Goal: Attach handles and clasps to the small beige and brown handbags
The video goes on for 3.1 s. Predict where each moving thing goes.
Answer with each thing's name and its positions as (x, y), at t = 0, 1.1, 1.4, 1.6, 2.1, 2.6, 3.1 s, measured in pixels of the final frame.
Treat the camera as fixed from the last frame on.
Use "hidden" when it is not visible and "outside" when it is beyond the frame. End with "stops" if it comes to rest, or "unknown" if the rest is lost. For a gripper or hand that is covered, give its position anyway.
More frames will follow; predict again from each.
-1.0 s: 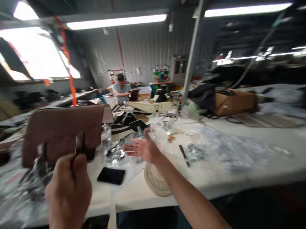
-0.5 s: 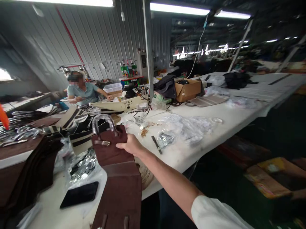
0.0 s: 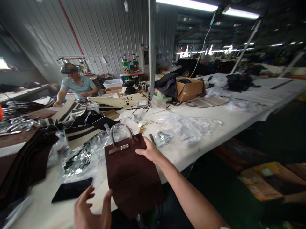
brown handbag panel with handles: hidden (132, 182) (129, 182) (125, 183) (122, 186) stops
small gold clasp: hidden (145, 129) (143, 129) (134, 146) (126, 172) (123, 175) (127, 179)

